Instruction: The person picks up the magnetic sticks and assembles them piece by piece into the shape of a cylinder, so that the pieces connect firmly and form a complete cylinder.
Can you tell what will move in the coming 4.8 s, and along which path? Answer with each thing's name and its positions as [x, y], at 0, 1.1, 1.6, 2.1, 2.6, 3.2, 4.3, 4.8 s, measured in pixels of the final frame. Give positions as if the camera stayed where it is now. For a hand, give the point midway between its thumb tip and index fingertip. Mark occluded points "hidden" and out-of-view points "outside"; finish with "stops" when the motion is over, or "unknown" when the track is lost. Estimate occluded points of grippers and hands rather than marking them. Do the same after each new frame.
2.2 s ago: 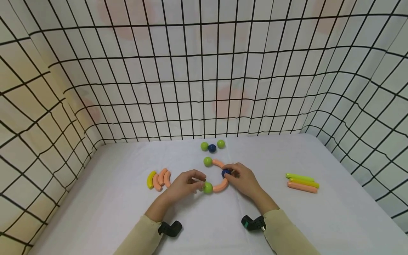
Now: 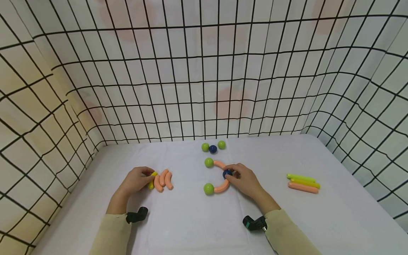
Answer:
yellow curved magnetic stick: [152, 179] [151, 168] [157, 167] [163, 166] [171, 166] [180, 167] [196, 168] [197, 168]
left hand: [158, 175] [156, 162] [160, 162] [167, 163] [175, 162] [184, 163] [201, 166] [202, 167]

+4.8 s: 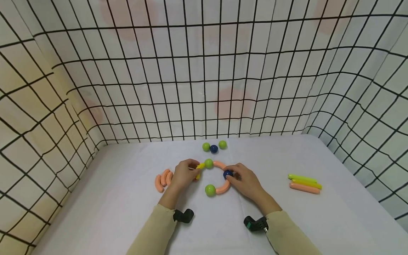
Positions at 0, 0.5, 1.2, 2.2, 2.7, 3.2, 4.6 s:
left hand: [203, 167] [203, 166] [203, 166] [205, 169] [206, 170] [206, 170] [213, 177]
right hand: [228, 173] [228, 173] [221, 186] [218, 187] [217, 187] [223, 177] [229, 174]

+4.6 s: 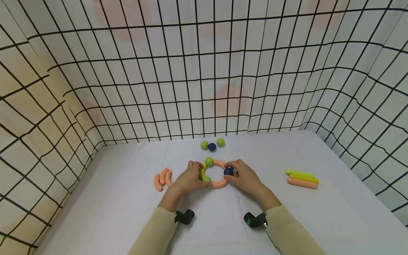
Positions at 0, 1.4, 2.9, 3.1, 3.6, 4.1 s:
right hand: [227, 172] [245, 158] [287, 162] [290, 164] [290, 169] [289, 170]

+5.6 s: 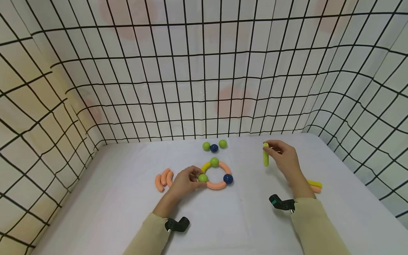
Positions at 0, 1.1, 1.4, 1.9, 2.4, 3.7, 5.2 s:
lime green straight magnetic stick: [266, 155] [224, 148] [220, 148] [216, 149] stops
right hand: [267, 145] [226, 140] [222, 140] [218, 141] [217, 142] [241, 136] [299, 171]

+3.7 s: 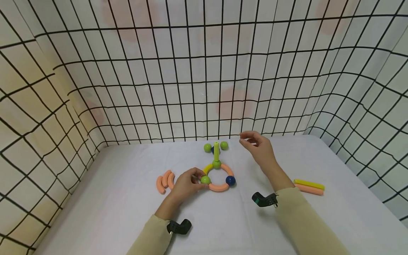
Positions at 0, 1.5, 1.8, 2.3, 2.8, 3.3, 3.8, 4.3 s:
yellow straight magnetic stick: [310, 184] [310, 184] [302, 183] [303, 180] [305, 177] [313, 175] [312, 171] [299, 171]
right hand: [243, 137] [301, 173] [302, 177] [304, 177] [304, 175] [308, 168] [308, 161] [294, 165]

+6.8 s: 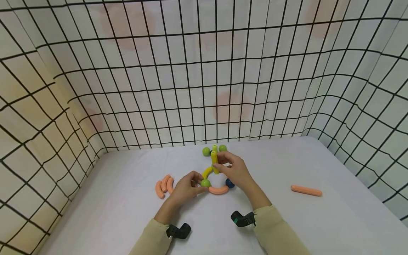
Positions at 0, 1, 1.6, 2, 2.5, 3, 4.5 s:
yellow straight magnetic stick: [215, 162] [204, 169] stops
right hand: [216, 161] [206, 169] [206, 170] [206, 170] [206, 170] [211, 165] [259, 161]

